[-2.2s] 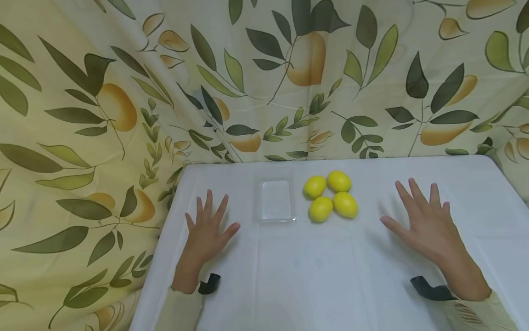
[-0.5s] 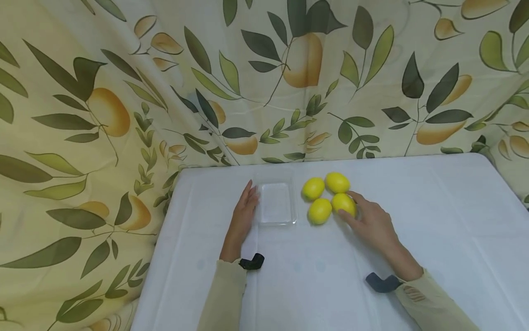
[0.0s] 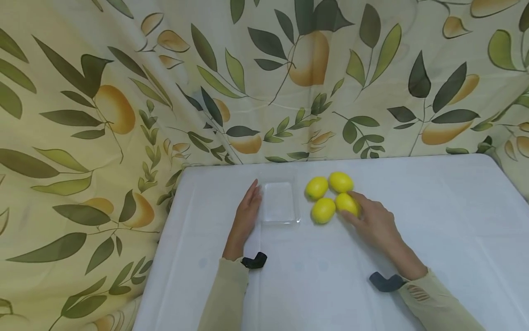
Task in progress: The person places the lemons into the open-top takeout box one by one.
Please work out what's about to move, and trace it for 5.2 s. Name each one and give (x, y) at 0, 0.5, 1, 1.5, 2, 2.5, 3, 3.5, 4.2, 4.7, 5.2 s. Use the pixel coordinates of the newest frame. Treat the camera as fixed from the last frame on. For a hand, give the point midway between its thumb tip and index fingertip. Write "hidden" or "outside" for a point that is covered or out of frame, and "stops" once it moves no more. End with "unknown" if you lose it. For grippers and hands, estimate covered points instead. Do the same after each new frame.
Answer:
yellow lemon: (347, 205) (347, 206) (340, 196) (319, 185) (294, 178) (276, 181) (270, 182) (269, 184) (269, 187) stops
right hand: (354, 201) (356, 202) (348, 193) (326, 181) (301, 176) (282, 178) (276, 178) (276, 180) (277, 184) (283, 178) (309, 165)

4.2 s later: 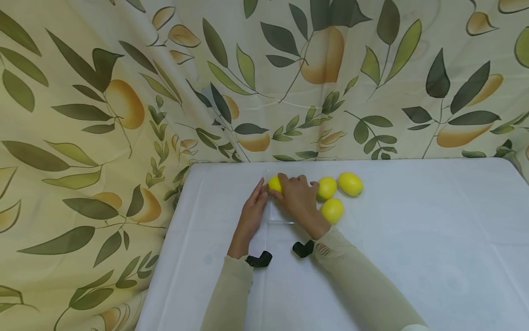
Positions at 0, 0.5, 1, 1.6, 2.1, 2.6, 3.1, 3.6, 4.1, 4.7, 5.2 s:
yellow lemon: (350, 184) (350, 184) (350, 184) (350, 184) (350, 184) (349, 185) (350, 185) (351, 184) (344, 175) (320, 169) (306, 171)
right hand: (284, 183) (291, 177) (319, 165) (357, 165) (363, 175) (358, 177) (358, 179) (359, 177) (353, 170) (328, 165) (312, 168)

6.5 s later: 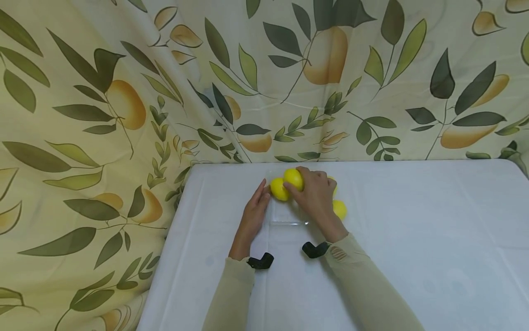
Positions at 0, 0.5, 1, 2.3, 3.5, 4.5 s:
yellow lemon: (293, 180) (294, 178) (295, 180) (282, 190) stops
right hand: (299, 176) (302, 174) (302, 175) (302, 186) (328, 172) (359, 199)

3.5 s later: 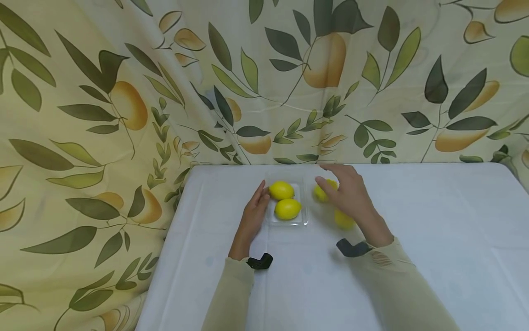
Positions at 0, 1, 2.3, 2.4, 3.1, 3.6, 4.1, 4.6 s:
yellow lemon: (345, 219) (345, 219) (342, 216) (343, 216) (330, 209) (314, 202) (301, 189) (295, 185)
right hand: (327, 173) (356, 200) (348, 215) (348, 215) (335, 209) (318, 204) (306, 190) (300, 184)

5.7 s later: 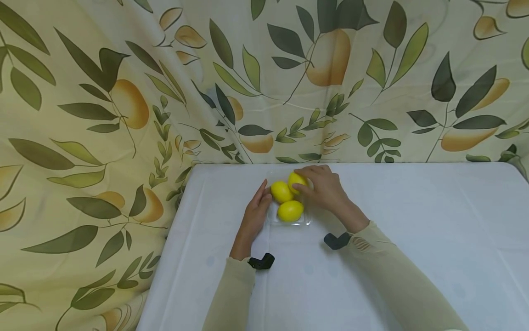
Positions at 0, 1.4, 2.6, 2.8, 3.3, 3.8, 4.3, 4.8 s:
right hand: (303, 180) (303, 184) (333, 177) (335, 184) (332, 195) (337, 194) (336, 190) (331, 190)

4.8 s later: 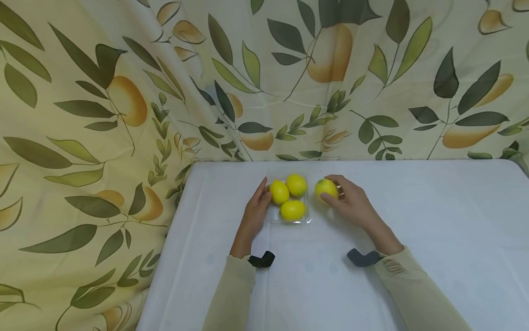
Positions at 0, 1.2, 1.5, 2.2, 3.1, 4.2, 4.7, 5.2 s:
yellow lemon: (326, 190) (308, 187) (298, 191) (278, 206) stops
right hand: (332, 188) (313, 182) (304, 190) (286, 205) (283, 206) (285, 208) (284, 207) (286, 204)

